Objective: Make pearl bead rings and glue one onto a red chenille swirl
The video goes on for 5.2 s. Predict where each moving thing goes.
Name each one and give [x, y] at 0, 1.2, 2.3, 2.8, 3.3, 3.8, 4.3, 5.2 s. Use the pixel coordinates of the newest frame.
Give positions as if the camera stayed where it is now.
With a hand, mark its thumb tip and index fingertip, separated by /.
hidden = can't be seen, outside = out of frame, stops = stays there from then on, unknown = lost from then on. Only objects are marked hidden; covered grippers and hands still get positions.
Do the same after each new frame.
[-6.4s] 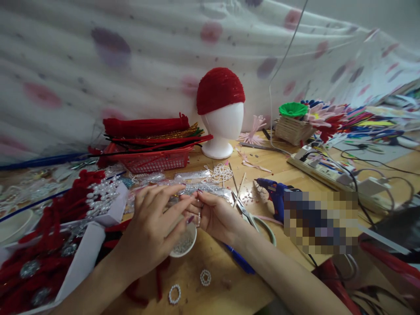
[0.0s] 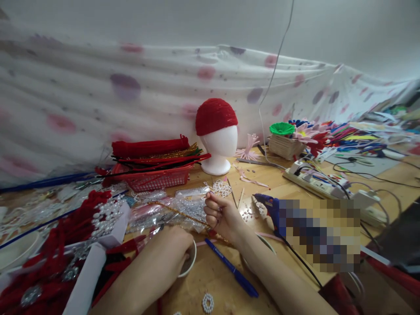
thin wire strung with small beads: [210, 194] [194, 206] [193, 207] [198, 204] [194, 201] [194, 204] [194, 206] [193, 209]
left hand: [196, 244]/[196, 247] [189, 201]/[184, 198] [193, 204]/[187, 202] [189, 205]/[190, 204] [187, 198]/[180, 197] [188, 201]/[186, 198] [191, 199]/[189, 203] [194, 205]/[194, 206]
right hand: [208, 194]/[210, 199] [197, 205]/[198, 217] [192, 208]/[195, 218] [200, 201]/[196, 213] [199, 206]/[198, 213] [199, 205]/[198, 214] [198, 207]/[197, 218] [196, 207]/[197, 218]

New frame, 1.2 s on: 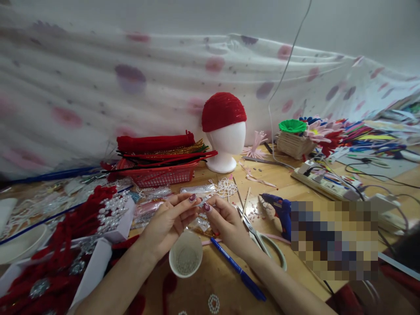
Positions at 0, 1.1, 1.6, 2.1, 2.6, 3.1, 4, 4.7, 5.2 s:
left hand: [196, 199]/[191, 196] [201, 203]/[195, 201] [196, 203]/[198, 203] [195, 197]/[187, 195] [194, 199]/[194, 197] [199, 198]/[196, 201] [202, 204]/[201, 205] [200, 215]/[204, 214] [198, 209]/[197, 216]

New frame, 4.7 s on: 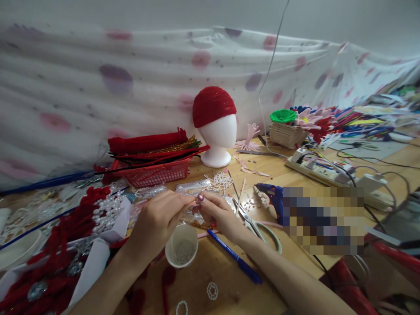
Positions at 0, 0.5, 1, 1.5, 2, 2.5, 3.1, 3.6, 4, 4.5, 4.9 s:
thin wire strung with small beads: [197, 200] [195, 200] [192, 202] [190, 205] [190, 206] [190, 207] [189, 207] [194, 200] [195, 199] [201, 197] [206, 202]
left hand: [191, 205]/[196, 205] [190, 201]/[190, 208] [189, 187]/[187, 204] [189, 191]/[186, 212] [189, 191]/[188, 209] [189, 192]/[188, 213] [190, 191]/[190, 212] [190, 193]/[186, 217] [189, 200]/[185, 217] [181, 198]/[181, 200] [196, 214]/[200, 207]
right hand: [198, 196]/[204, 212] [197, 197]/[203, 213] [194, 203]/[197, 209] [193, 204]/[196, 211] [194, 204]/[197, 211] [193, 207]/[197, 213] [192, 207]/[196, 214] [197, 198]/[192, 211] [197, 198]/[196, 212] [201, 188]/[208, 194] [205, 189]/[213, 189]

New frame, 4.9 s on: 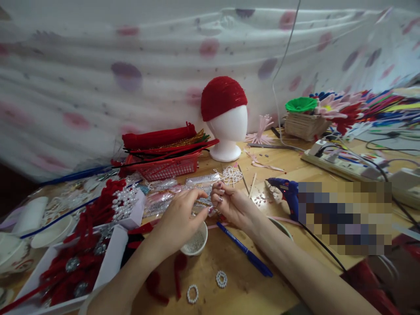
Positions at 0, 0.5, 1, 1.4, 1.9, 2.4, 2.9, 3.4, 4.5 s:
right hand: [214, 183]/[222, 183] [214, 182]/[217, 181] [213, 181]/[215, 182] [213, 180]/[216, 182] [212, 180]/[215, 182] [213, 180]/[216, 182] [212, 180]/[215, 183] stops

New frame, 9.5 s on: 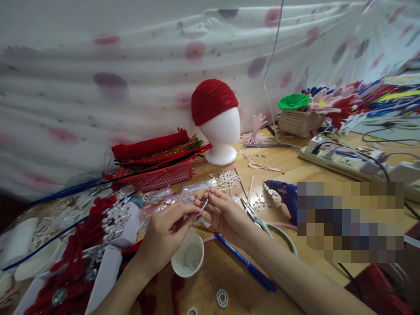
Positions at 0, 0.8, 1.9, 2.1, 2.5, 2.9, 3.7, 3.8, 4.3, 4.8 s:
thin wire strung with small beads: [204, 206] [205, 203] [215, 189] [215, 188] [214, 191] stops
left hand: [194, 214]/[201, 214] [194, 213]/[197, 200] [288, 281]/outside outside outside/[378, 280] [392, 282]/[377, 236] [400, 297]/[370, 241] [402, 292]/[370, 236] [390, 269]/[368, 240] outside/[382, 288]
right hand: [206, 192]/[209, 193] [206, 190]/[209, 191] [216, 177]/[213, 184] [215, 177]/[213, 182] [212, 180]/[215, 189] [212, 179]/[211, 186] [212, 181]/[218, 188] [213, 180]/[217, 188] [213, 180]/[216, 188] [212, 180]/[209, 187]

